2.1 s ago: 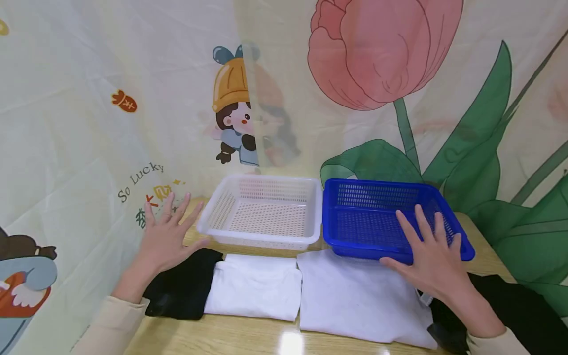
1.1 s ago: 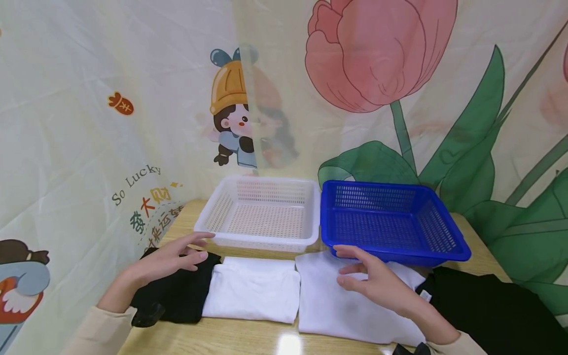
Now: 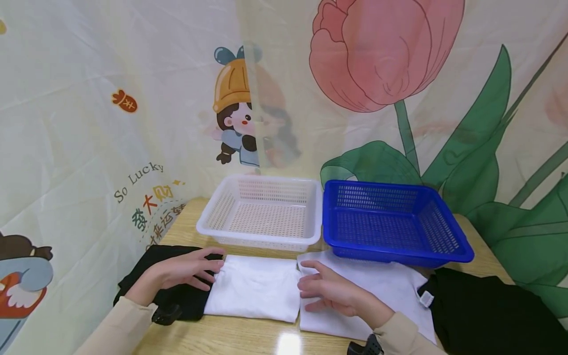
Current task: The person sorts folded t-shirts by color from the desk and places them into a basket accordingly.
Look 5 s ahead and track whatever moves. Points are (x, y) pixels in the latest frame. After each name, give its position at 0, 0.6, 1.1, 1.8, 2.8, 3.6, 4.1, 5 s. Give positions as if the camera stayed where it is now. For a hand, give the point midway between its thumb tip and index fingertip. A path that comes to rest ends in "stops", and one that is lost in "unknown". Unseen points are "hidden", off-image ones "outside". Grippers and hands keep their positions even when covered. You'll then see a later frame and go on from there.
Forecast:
small white folded t-shirt: (255, 288) (255, 288) (254, 287) (253, 285) (244, 275) (258, 205) (262, 208) (260, 214)
left hand: (221, 260) (219, 259) (227, 267) (232, 268) (219, 259) (233, 195) (241, 198) (243, 204)
right hand: (299, 276) (297, 276) (289, 277) (281, 277) (274, 268) (283, 199) (285, 203) (283, 211)

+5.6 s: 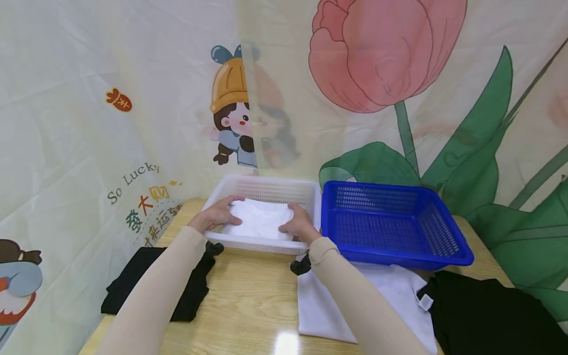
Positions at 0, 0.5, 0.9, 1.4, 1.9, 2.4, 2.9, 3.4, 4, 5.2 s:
large white folded t-shirt: (367, 298) (367, 298) (367, 298) (367, 298) (367, 298) (367, 298) (367, 298) (367, 298) (348, 304) (344, 301)
left hand: (241, 211) (240, 212) (241, 213) (239, 211) (240, 200) (261, 219) (294, 276) (297, 279) (290, 277) (296, 282)
right hand: (282, 217) (283, 222) (279, 219) (275, 215) (288, 209) (349, 235) (403, 273) (420, 288) (399, 291) (389, 289)

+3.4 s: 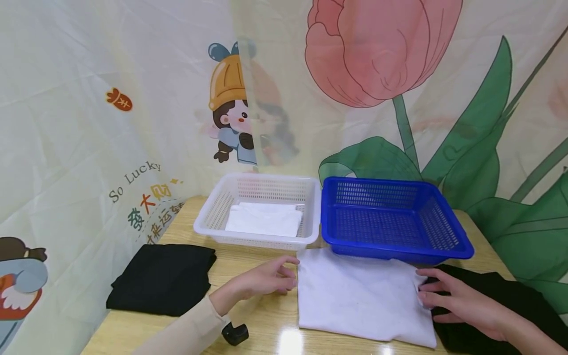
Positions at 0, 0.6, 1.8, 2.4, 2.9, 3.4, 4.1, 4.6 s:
large white folded t-shirt: (362, 297) (343, 296) (341, 294) (340, 293) (337, 294) (322, 299) (275, 245) (261, 206)
left hand: (296, 274) (289, 273) (296, 277) (300, 278) (303, 281) (284, 281) (238, 226) (231, 190)
right hand: (420, 282) (398, 285) (388, 284) (374, 280) (366, 283) (356, 285) (315, 236) (292, 197)

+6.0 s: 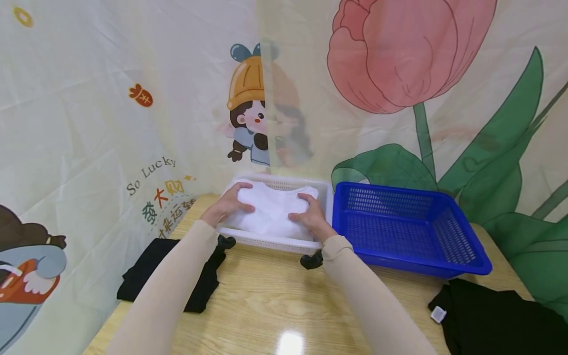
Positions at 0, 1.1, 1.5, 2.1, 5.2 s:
black folded t-shirt with white tag: (504, 319) (504, 319) (504, 319) (504, 319) (457, 326)
left hand: (250, 198) (250, 208) (245, 200) (285, 216) (417, 311)
right hand: (292, 206) (295, 215) (304, 207) (372, 233) (475, 314)

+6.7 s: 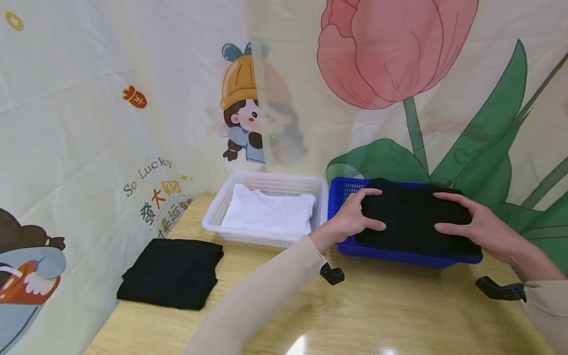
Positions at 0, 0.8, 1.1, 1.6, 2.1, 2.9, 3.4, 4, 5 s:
black folded t-shirt with white tag: (415, 219) (399, 218) (396, 220) (395, 221) (394, 222) (387, 226) stops
left hand: (384, 210) (369, 210) (368, 213) (366, 215) (366, 216) (362, 212) (297, 202) (208, 226) (155, 253)
right hand: (436, 208) (414, 212) (410, 216) (408, 219) (408, 221) (416, 212) (397, 215) (341, 257) (256, 270)

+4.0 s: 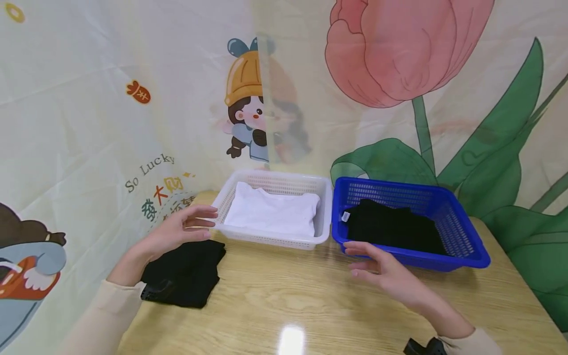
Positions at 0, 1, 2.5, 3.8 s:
plain black folded t-shirt: (180, 275) (175, 270) (219, 276) (297, 284)
left hand: (210, 224) (157, 250) (193, 265) (268, 270)
right hand: (346, 258) (259, 270) (248, 265) (318, 272)

